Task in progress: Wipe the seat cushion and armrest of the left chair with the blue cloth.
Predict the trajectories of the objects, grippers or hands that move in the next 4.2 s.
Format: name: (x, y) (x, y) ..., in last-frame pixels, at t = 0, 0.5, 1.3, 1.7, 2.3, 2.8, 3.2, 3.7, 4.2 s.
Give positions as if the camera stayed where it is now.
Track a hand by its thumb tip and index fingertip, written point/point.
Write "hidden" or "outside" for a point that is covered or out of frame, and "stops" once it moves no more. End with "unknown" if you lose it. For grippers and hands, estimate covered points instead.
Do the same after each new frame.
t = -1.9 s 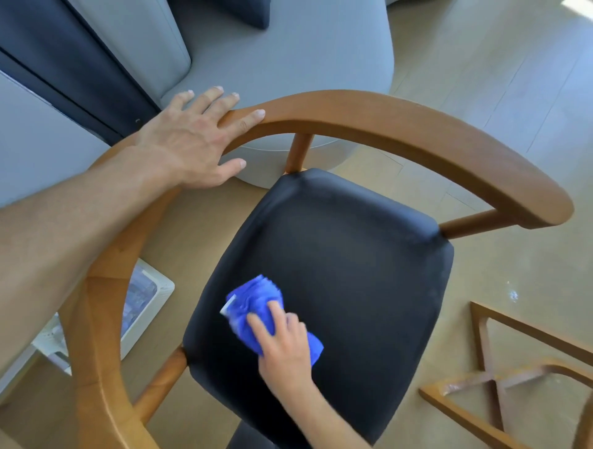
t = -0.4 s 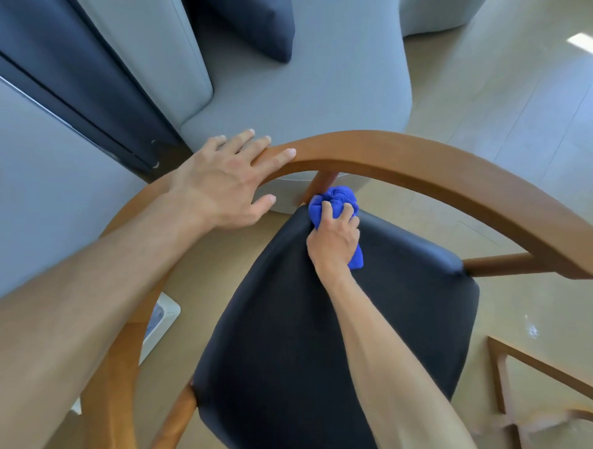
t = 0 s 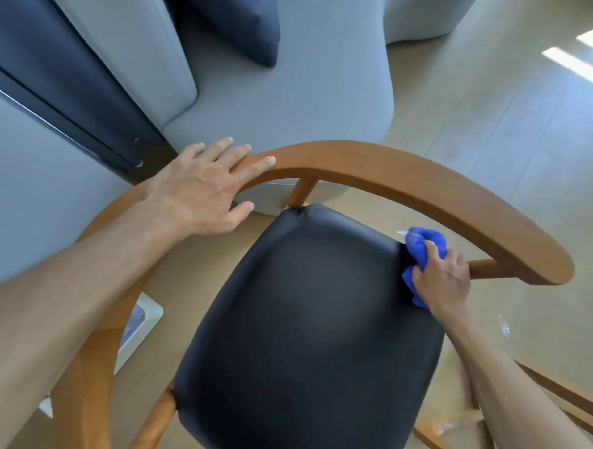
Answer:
blue cloth: (424, 259) (349, 233) (229, 285) (220, 288) (262, 273) (229, 281) (172, 356) (223, 325) (254, 254)
right hand: (422, 276)/(430, 258) (344, 251)/(350, 228) (216, 323)/(209, 306) (232, 287)/(207, 262) (267, 297)/(253, 266) (222, 311)/(215, 302) (195, 356)/(174, 334) (248, 340)/(214, 314) (257, 266)/(250, 249)

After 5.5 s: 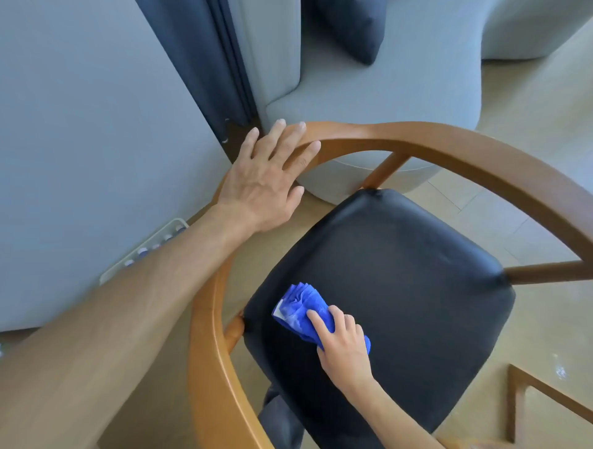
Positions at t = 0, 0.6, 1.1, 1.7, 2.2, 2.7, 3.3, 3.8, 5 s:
blue cloth: (310, 317) (285, 407) (292, 422) (423, 360) (396, 399) (400, 381) (464, 304) (349, 398) outside
left hand: (302, 184)/(315, 137) (268, 224)/(264, 177) (272, 225)/(270, 179) (271, 224)/(270, 178) (272, 230)/(274, 185) (270, 231)/(270, 184) (271, 224)/(274, 180) (234, 281)/(230, 239) (207, 342)/(203, 304)
right hand: (329, 353)/(315, 319) (310, 427)/(282, 421) (310, 446)/(282, 443) (452, 383)/(436, 354) (410, 447)/(405, 409) (442, 417)/(417, 374) (463, 334)/(473, 307) (368, 418)/(356, 377) outside

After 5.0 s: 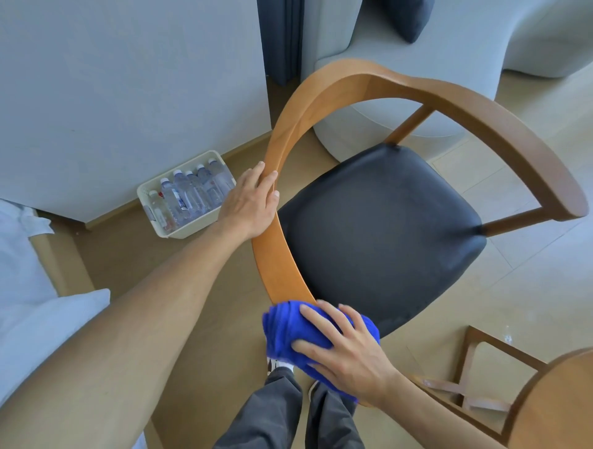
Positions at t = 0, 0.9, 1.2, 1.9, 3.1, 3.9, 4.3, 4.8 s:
blue cloth: (310, 341) (305, 332) (283, 281) (277, 270) (275, 195) (298, 124) (284, 195) (317, 104)
left hand: (276, 186)/(272, 168) (270, 188)/(269, 171) (295, 212)/(298, 195) (313, 296)/(303, 279) (281, 249)/(284, 232) (273, 166)/(282, 155) (264, 221)/(281, 210) (298, 139)/(314, 125)
right hand: (308, 354)/(297, 343) (299, 344)/(289, 330) (265, 285)/(260, 259) (348, 331)/(336, 352) (323, 288)/(306, 297) (322, 279)/(305, 287) (319, 281)/(302, 290) (313, 271)/(294, 282)

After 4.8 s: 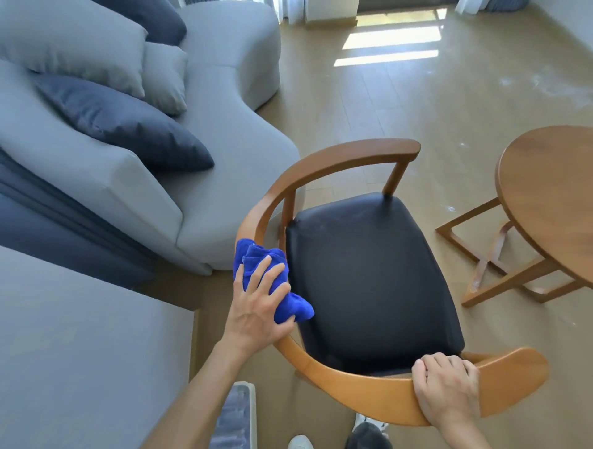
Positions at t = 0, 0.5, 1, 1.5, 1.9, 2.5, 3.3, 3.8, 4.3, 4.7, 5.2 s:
blue cloth: (267, 280) (261, 260) (258, 252) (280, 201) (268, 211) (313, 156) (390, 141) (338, 154) (371, 145) (359, 146) (375, 151)
left hand: (291, 315)/(283, 292) (290, 277)/(278, 254) (287, 260)/(271, 235) (303, 216)/(290, 191) (284, 228)/(273, 203) (344, 162)/(329, 139) (282, 173)/(275, 175) (281, 172)/(273, 176) (282, 174)/(269, 172) (283, 173)/(270, 171) (283, 172)/(271, 166)
right hand: (422, 362)/(423, 385) (356, 306)/(363, 304) (273, 190)/(269, 176) (303, 175)/(282, 166) (303, 170)/(284, 165) (333, 148)/(325, 133) (371, 147)/(375, 132) (323, 158)/(322, 148) (351, 141)/(359, 134) (341, 153)/(343, 141) (360, 146)/(365, 137)

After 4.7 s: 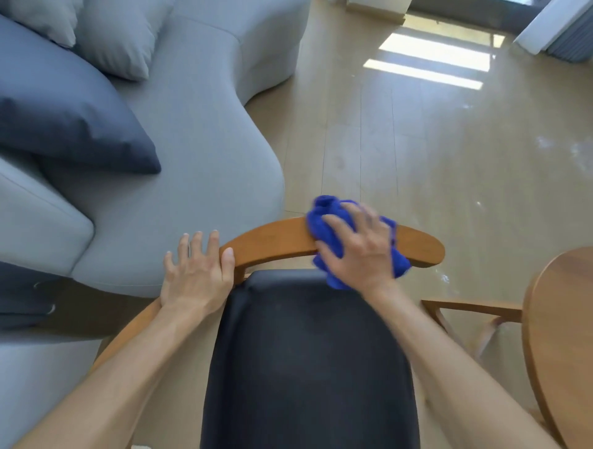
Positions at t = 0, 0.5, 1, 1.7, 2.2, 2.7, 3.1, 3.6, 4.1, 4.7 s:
blue cloth: (354, 241) (375, 253) (295, 321) outside (300, 289) (265, 303) (241, 323) (214, 422) (309, 326) (257, 309)
left hand: (226, 251)/(212, 233) (227, 248)/(216, 226) (222, 288)/(211, 243) (217, 287)/(208, 243) (221, 289)/(213, 243) (221, 288)/(213, 242) (222, 288)/(213, 239) (214, 287)/(211, 241) (214, 289)/(208, 246) (219, 289)/(210, 243)
right hand: (324, 241)/(333, 222) (355, 239)/(368, 225) (274, 324)/(280, 289) outside (292, 296)/(292, 272) (255, 319)/(260, 291) (236, 344)/(221, 320) outside/(201, 429) (307, 344)/(303, 315) (242, 322)/(246, 294)

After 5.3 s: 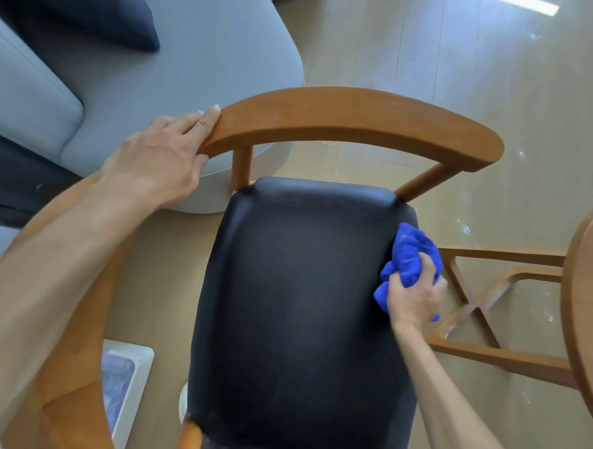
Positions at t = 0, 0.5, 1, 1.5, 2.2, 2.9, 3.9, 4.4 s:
blue cloth: (410, 266) (249, 390) (246, 396) (317, 339) hidden hidden hidden hidden
left hand: (206, 148)/(212, 97) (181, 178)/(182, 125) (131, 219)/(130, 165) (248, 341)/(255, 314) unknown
right hand: (399, 275)/(422, 257) (264, 421)/(241, 394) (248, 406)/(255, 342) (323, 366)/(319, 297) unknown

